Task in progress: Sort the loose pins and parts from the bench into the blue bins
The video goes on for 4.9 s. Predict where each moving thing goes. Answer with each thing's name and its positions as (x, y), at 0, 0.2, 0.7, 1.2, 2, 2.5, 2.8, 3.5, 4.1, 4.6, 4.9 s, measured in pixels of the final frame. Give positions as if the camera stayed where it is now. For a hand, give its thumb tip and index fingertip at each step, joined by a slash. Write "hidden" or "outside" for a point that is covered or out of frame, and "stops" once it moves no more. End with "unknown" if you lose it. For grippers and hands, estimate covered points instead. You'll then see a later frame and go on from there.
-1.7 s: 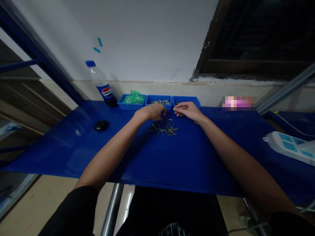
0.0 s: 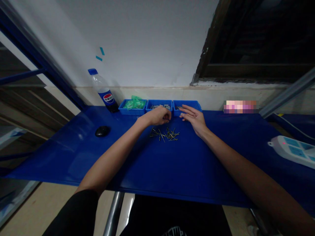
thin metal pin: hidden hidden hidden hidden hidden hidden (166, 122) (175, 118) (176, 117) hidden hidden
left hand: (167, 122)/(170, 121) (167, 127)/(172, 127) (166, 124)/(174, 123) (172, 118)/(175, 116) (155, 128)/(162, 123) (155, 128)/(162, 126) (163, 122)/(169, 121) (173, 119)/(175, 116) (164, 127)/(164, 122) (159, 126)/(166, 125) (165, 122)/(171, 122)
right hand: (181, 115)/(181, 106) (181, 116)/(182, 107) (181, 118)/(180, 112) (177, 120)/(176, 117) (180, 116)/(180, 108) (178, 118)/(178, 115) (178, 118)/(177, 115) (179, 120)/(178, 117) (180, 120)/(180, 118) (181, 116)/(180, 110) (179, 118)/(178, 115)

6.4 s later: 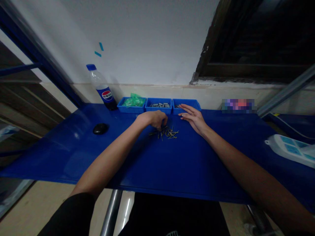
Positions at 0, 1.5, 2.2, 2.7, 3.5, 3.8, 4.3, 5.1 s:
left hand: (160, 132)/(165, 126) (172, 118)/(172, 115) (168, 129)/(168, 123) (161, 131)/(167, 127) (172, 115)/(173, 113) (173, 114)/(173, 112) (172, 120)/(171, 119) (160, 128)/(167, 126)
right hand: (182, 115)/(181, 105) (179, 118)/(176, 118) (182, 114)/(179, 108) (182, 114)/(179, 109) (179, 119)/(176, 116) (178, 120)/(177, 117) (180, 117)/(178, 118) (186, 110)/(182, 108)

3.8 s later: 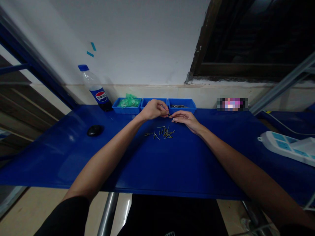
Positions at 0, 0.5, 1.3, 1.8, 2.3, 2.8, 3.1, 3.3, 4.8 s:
thin metal pin: (161, 127) (161, 127) (161, 127) (161, 127) (161, 127) (161, 127) (161, 127) (161, 127) (166, 120)
left hand: (169, 113)/(169, 111) (168, 120)/(167, 119) (156, 128)/(163, 126) (161, 116)/(168, 114) (169, 113)/(169, 112) (170, 115)/(169, 117) (169, 117)/(169, 119) (164, 121)/(165, 120) (162, 121)/(165, 120)
right hand: (174, 120)/(172, 116) (175, 117)/(173, 118) (181, 110)/(177, 107) (180, 111)/(175, 111) (174, 118)/(171, 115) (177, 115)/(173, 114) (177, 114)/(173, 116) (181, 110)/(176, 109) (179, 112)/(175, 110)

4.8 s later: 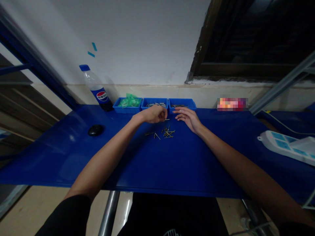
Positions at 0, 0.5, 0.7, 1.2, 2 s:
thin metal pin: (167, 120) (170, 118) (171, 113) hidden hidden
left hand: (162, 121)/(165, 120) (167, 120)/(168, 116) (166, 122)/(164, 119) (169, 128)/(172, 125) (163, 124)/(168, 125)
right hand: (179, 111)/(175, 109) (173, 119)/(171, 117) (178, 113)/(175, 111) stops

